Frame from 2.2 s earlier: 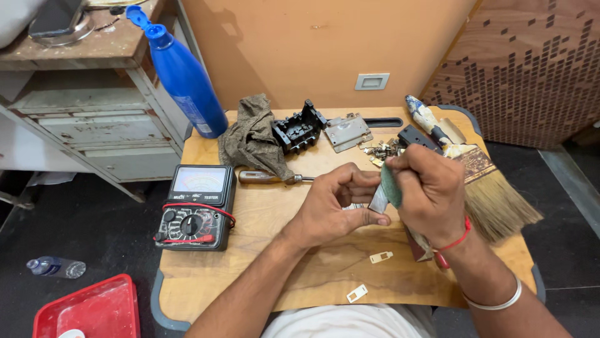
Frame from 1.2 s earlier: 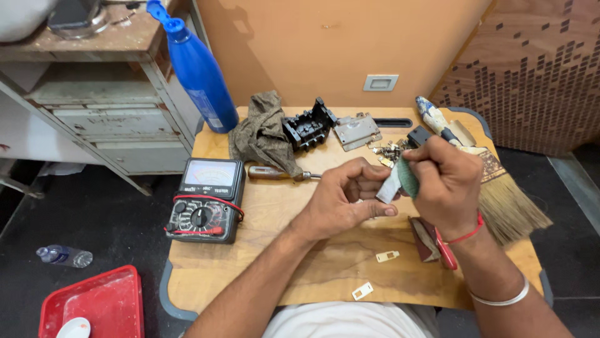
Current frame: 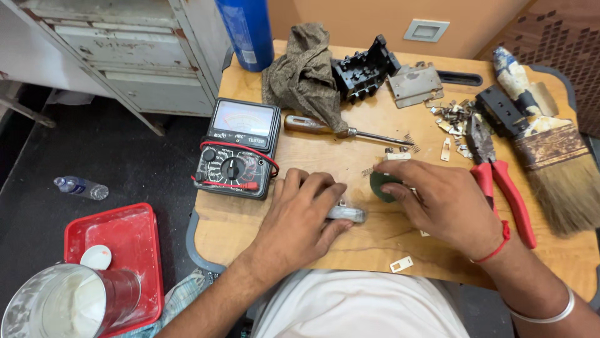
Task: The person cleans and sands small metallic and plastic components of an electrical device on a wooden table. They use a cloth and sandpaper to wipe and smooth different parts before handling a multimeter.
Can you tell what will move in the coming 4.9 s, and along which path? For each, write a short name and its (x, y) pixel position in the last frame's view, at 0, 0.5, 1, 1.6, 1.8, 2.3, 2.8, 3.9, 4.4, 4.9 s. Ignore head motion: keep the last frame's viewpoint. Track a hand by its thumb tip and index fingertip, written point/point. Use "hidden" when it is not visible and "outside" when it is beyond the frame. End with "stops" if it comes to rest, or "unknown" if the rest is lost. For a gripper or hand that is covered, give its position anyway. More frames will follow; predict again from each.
small grey metal block: (344, 214) (340, 201) (339, 201) (332, 201) (331, 203) (328, 205) (335, 204) (334, 202) (332, 198) (326, 199)
green sandpaper piece: (382, 185) (365, 206) (393, 191) (348, 193) (346, 202) (342, 200) (352, 193) (353, 190) (351, 190) (343, 198)
left hand: (347, 230)/(343, 191) (335, 217)/(331, 196) (332, 214)/(328, 197) (331, 214)/(323, 203) (329, 215)/(323, 202) (329, 214)/(323, 202) (329, 216)/(325, 204) (330, 216)/(327, 201) (329, 212)/(326, 200) (324, 212)/(323, 200)
right hand: (389, 192)/(384, 170) (364, 236)/(362, 195) (401, 188)/(399, 173) (356, 176)/(357, 170) (353, 178)/(354, 172) (352, 171)/(354, 162) (355, 173)/(358, 165) (361, 172)/(363, 166) (356, 174)/(355, 170) (356, 178)/(351, 171)

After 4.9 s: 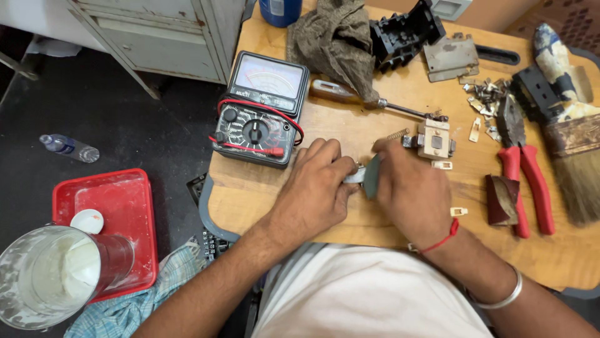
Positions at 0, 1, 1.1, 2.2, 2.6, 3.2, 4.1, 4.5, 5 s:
small grey metal block: (356, 176) (365, 179) (358, 185) (381, 182) (455, 158) (483, 142) (499, 143) (493, 140) (520, 124)
green sandpaper piece: (372, 177) (384, 167) (370, 185) (420, 171) (484, 186) (508, 175) (536, 135) (516, 151) (542, 143)
left hand: (353, 190)/(354, 177) (362, 201)/(356, 182) (362, 202)/(357, 183) (369, 198)/(368, 181) (466, 179)/(464, 145) (476, 113)/(498, 124) (485, 106)/(497, 130) (492, 107)/(501, 125) (497, 96)/(511, 117)
right hand: (389, 156)/(384, 148) (391, 154)/(387, 147) (385, 157)/(380, 149) (426, 153)/(419, 144) (484, 153)/(463, 150) (513, 140)/(504, 133) (566, 114)/(569, 127) (572, 112)/(581, 120) (584, 112)/(584, 126)

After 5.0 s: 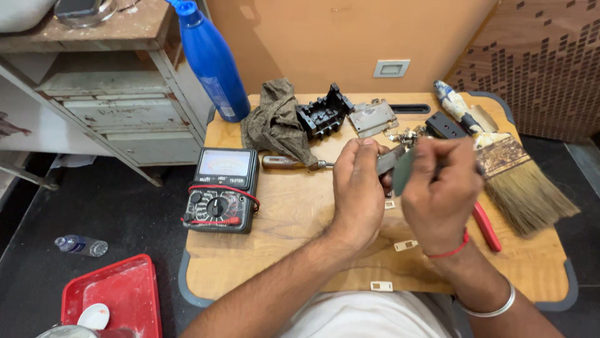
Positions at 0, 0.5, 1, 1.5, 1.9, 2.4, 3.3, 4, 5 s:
small grey metal block: (389, 161) (399, 178) (399, 181) (390, 181) (398, 181) (397, 178) (402, 167) (399, 178) (400, 186)
green sandpaper piece: (403, 172) (416, 158) (417, 163) (402, 185) (410, 185) (408, 182) (418, 156) (409, 181) (405, 192)
left hand: (367, 144)/(382, 156) (379, 156)/(392, 169) (381, 164)/(396, 178) (378, 159)/(392, 170) (379, 159)/(394, 169) (379, 160)/(396, 167) (381, 157)/(397, 163) (382, 162)/(399, 168) (385, 161)/(401, 168)
right hand: (417, 147)/(425, 156) (427, 140)/(433, 152) (437, 144)/(442, 150) (429, 152)/(436, 163) (426, 154)/(437, 162) (429, 148)/(437, 154) (427, 145)/(436, 159) (425, 147)/(433, 158) (431, 147)/(440, 159)

